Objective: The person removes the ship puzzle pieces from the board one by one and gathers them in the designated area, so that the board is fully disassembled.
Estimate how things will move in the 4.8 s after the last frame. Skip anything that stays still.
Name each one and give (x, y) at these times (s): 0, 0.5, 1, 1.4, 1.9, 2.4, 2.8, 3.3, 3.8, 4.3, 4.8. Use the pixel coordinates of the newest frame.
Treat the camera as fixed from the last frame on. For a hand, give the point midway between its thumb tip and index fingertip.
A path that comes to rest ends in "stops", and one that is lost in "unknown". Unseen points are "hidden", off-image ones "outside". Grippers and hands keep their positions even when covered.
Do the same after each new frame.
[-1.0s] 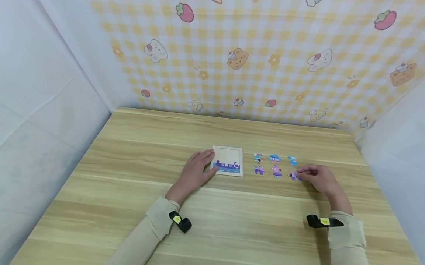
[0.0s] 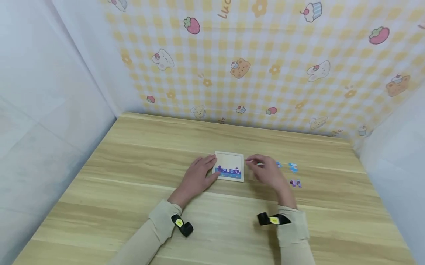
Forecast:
blue corner puzzle piece with purple hull tip: (220, 172) (219, 171) (219, 172) (220, 170) (218, 169) (246, 179) (260, 190) stops
right hand: (245, 163) (218, 169) (217, 172) (217, 171) (216, 166) (246, 179) (260, 189) (260, 188) (260, 188) (260, 188) (260, 180)

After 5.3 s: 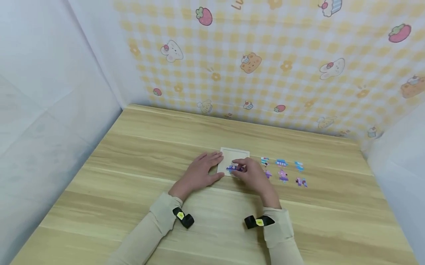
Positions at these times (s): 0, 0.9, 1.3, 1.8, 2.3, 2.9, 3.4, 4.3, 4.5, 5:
purple ship hull puzzle piece with windows: (232, 169) (235, 167) (234, 167) (261, 169) (285, 188) stops
right hand: (230, 168) (228, 169) (229, 167) (263, 171) (288, 189) (288, 190) (288, 191) (289, 183) (281, 175) (239, 167)

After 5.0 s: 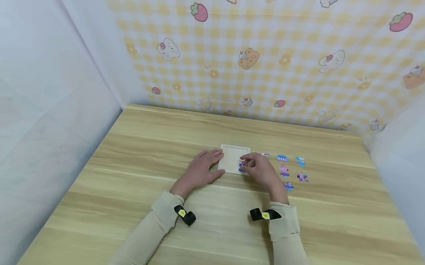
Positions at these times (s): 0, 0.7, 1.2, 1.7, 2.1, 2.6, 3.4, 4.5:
blue and purple corner puzzle piece with lifebuoy: (242, 166) (243, 166) (243, 165) (243, 165) (245, 164) (272, 178) (307, 189) (306, 190)
right hand: (239, 164) (241, 167) (242, 166) (241, 164) (245, 163) (275, 177) (307, 188) (306, 188)

